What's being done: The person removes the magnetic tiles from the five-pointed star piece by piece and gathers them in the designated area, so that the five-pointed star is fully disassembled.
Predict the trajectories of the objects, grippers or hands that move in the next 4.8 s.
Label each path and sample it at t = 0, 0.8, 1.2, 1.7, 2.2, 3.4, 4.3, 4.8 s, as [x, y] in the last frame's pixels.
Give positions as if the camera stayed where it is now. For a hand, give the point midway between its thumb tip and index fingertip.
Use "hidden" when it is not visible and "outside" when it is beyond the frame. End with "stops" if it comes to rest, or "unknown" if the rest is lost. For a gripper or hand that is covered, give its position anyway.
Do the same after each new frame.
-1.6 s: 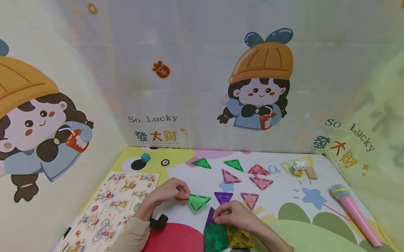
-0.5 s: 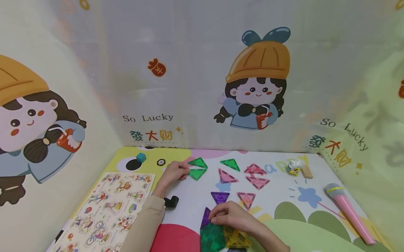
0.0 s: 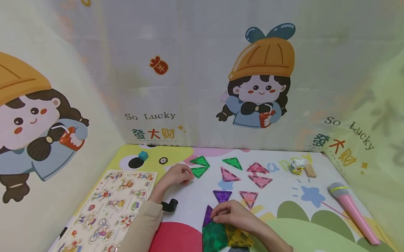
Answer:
purple triangular magnetic tile: [208, 216] [207, 215] [205, 198] [200, 191] stops
left hand: [193, 179] [206, 209] [200, 196] [195, 188] [194, 190] [215, 239] stops
right hand: [212, 220] [212, 222] [212, 225] [212, 227] [215, 229] [218, 228] [218, 230] [225, 230]

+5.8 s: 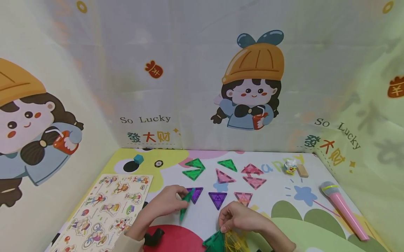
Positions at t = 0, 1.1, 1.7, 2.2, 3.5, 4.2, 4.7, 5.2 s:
dark green right-triangle magnetic tile: [186, 202] [171, 184] [164, 184] stops
dark green right-triangle magnetic tile: [213, 243] [212, 241] [210, 237] [210, 236] [205, 236] [183, 199] [175, 197] [174, 198]
left hand: [188, 203] [180, 188] [208, 233] [208, 229] [207, 233] [183, 200] [172, 196] [193, 207]
right hand: [221, 234] [220, 232] [220, 225] [220, 224] [217, 230] stops

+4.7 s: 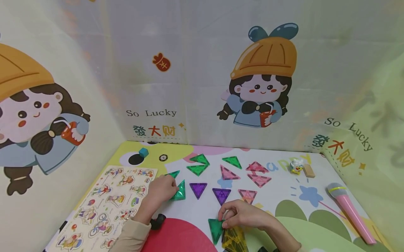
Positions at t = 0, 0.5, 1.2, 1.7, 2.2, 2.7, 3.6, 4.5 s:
dark green equilateral magnetic tile: [215, 229] [215, 229] [217, 232] [208, 215] [211, 222] hidden hidden hidden
yellow triangular magnetic tile: [234, 240] [235, 240] [236, 243] [232, 242] [231, 239] [233, 238] [232, 237] [279, 204]
left hand: [176, 191] [197, 203] [213, 230] [204, 216] [215, 223] [234, 230] [231, 230] [229, 226]
right hand: [222, 227] [222, 226] [223, 229] [225, 231] [234, 230] [234, 240] [231, 240] [278, 197]

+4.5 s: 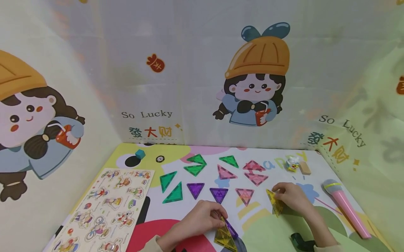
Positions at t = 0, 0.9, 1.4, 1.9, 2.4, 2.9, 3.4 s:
yellow triangular magnetic tile: [224, 237] [227, 222] [236, 221] [266, 202] [266, 203] [262, 205] [262, 206]
purple triangular magnetic tile: [231, 230] [230, 212] [222, 214] [224, 218] [224, 219] [225, 220] [224, 226]
left hand: [227, 226] [224, 212] [219, 209] [222, 213] [222, 215] [224, 217] [225, 219]
right hand: [275, 195] [238, 231] [247, 227] [277, 206] [279, 207] [272, 216] [267, 210]

